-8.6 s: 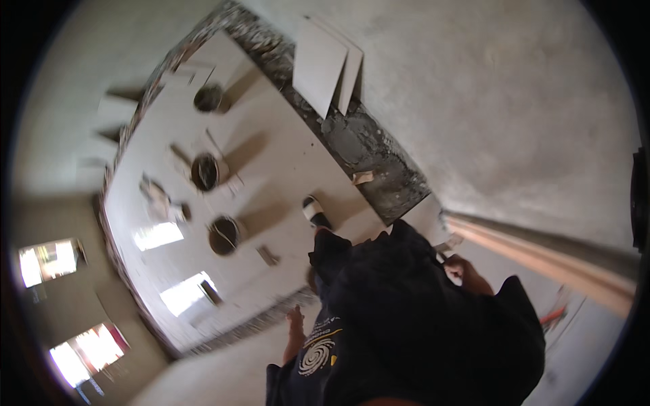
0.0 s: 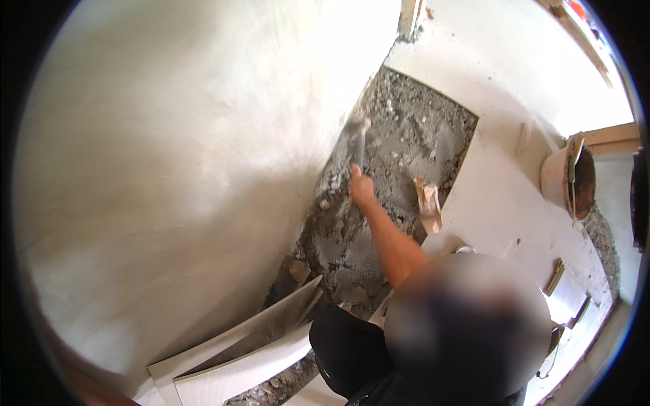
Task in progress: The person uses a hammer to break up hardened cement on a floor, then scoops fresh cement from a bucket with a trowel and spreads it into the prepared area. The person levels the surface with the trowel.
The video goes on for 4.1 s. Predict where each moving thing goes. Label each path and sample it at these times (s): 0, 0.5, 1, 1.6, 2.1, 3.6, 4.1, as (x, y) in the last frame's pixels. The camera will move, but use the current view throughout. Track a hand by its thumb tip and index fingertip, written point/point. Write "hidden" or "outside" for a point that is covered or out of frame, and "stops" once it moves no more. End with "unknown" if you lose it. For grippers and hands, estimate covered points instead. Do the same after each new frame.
hammer with grey handle: (360, 150) (361, 151) (445, 150) (617, 178) hidden (329, 125) (331, 128)
right hand: (364, 150)/(364, 167) (360, 155)/(362, 172) (465, 175)/(480, 175) (633, 188)/(631, 178) unknown

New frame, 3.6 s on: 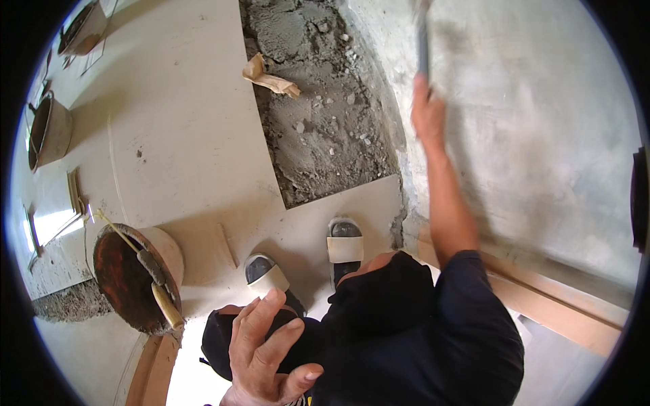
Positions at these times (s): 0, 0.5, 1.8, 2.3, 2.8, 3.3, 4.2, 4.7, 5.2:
hammer with grey handle: (422, 49) (418, 50) (380, 107) (379, 94) (434, 20) outside (361, 91) (350, 74) (372, 90)
left hand: (320, 375)/(285, 320) (320, 381)/(290, 326) (321, 389)/(291, 334) (305, 374)/(278, 320) (298, 338)/(274, 288) (305, 327)/(286, 279) (298, 354)/(270, 302) (283, 347)/(261, 293) (294, 362)/(267, 309)
right hand: (417, 88)/(414, 106) (412, 93)/(409, 118) (378, 115)/(388, 130) (377, 106)/(386, 118) (401, 42)/(415, 41) (402, 29)/(400, 41) (357, 108)/(354, 128) (350, 93)/(354, 110) (363, 99)/(373, 117)

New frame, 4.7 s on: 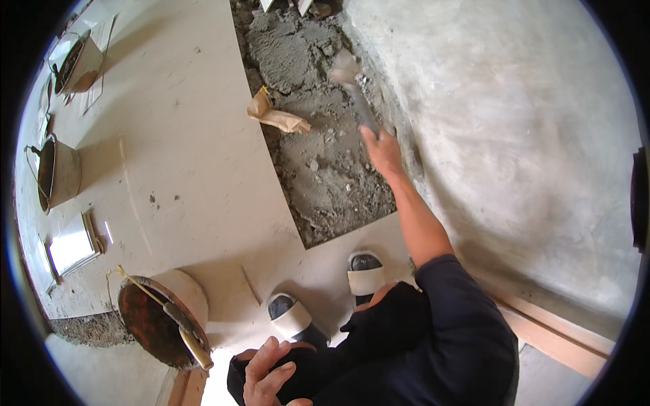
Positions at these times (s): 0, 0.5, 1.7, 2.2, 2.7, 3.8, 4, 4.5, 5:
hammer with grey handle: (362, 105) (385, 118) (371, 70) (388, 67) (389, 62) (398, 128) (378, 126) (386, 151) (389, 160)
left hand: outside/(287, 363) outside/(293, 374) (315, 397)/(293, 354) (318, 395)/(298, 352) (316, 401)/(296, 357) outside/(287, 372) outside/(291, 379) outside/(287, 390) outside/(284, 393)
right hand: (363, 127)/(368, 143) (377, 129)/(388, 146) (376, 92)/(385, 111) (395, 94)/(392, 118) (393, 92)/(396, 117) (396, 158)/(399, 169) (388, 161)/(393, 171) (389, 173)/(395, 186) (393, 174)/(399, 192)

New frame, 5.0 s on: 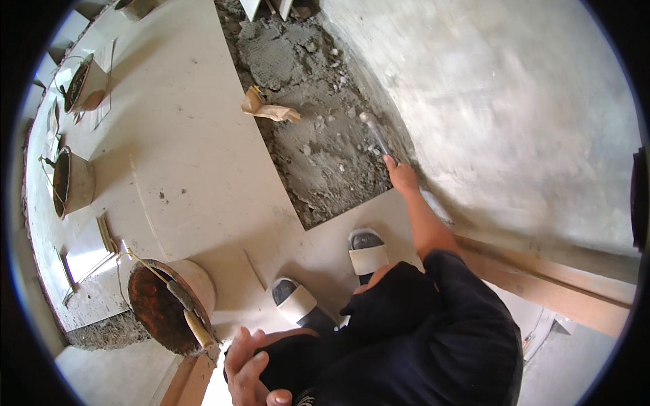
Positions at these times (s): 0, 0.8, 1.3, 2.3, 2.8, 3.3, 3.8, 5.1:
hammer with grey handle: (380, 139) (418, 128) (393, 125) (385, 68) (371, 75) (359, 75) (350, 70) (367, 85)
left hand: (286, 398)/(259, 349) (291, 388)/(268, 338) (287, 387)/(266, 339) (276, 355)/(266, 321) (279, 360)/(265, 315) (275, 339)/(266, 300) (268, 327)/(262, 294) (283, 343)/(275, 304)
right hand: (385, 152)/(394, 171) (407, 155)/(414, 169) (395, 144)/(404, 156) (379, 96)/(388, 106) (373, 90)/(383, 102) (362, 76)/(370, 96) (353, 73)/(369, 88) (371, 100)/(381, 124)

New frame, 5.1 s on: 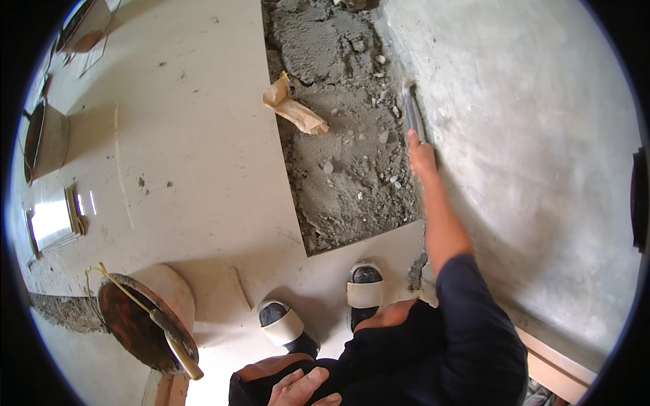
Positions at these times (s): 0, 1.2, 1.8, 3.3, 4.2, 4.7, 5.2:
hammer with grey handle: (410, 112) (452, 93) (449, 56) (421, 78) (427, 152) (432, 157) (425, 190)
left hand: outside/(332, 396) outside outside/(331, 404) outside/(312, 401) outside outside outside
right hand: (411, 130)/(410, 157) (443, 120)/(431, 139) (438, 104)/(427, 117) (416, 117)/(411, 137) (428, 174)/(423, 196) (428, 182)/(423, 197) (421, 215)/(418, 227)

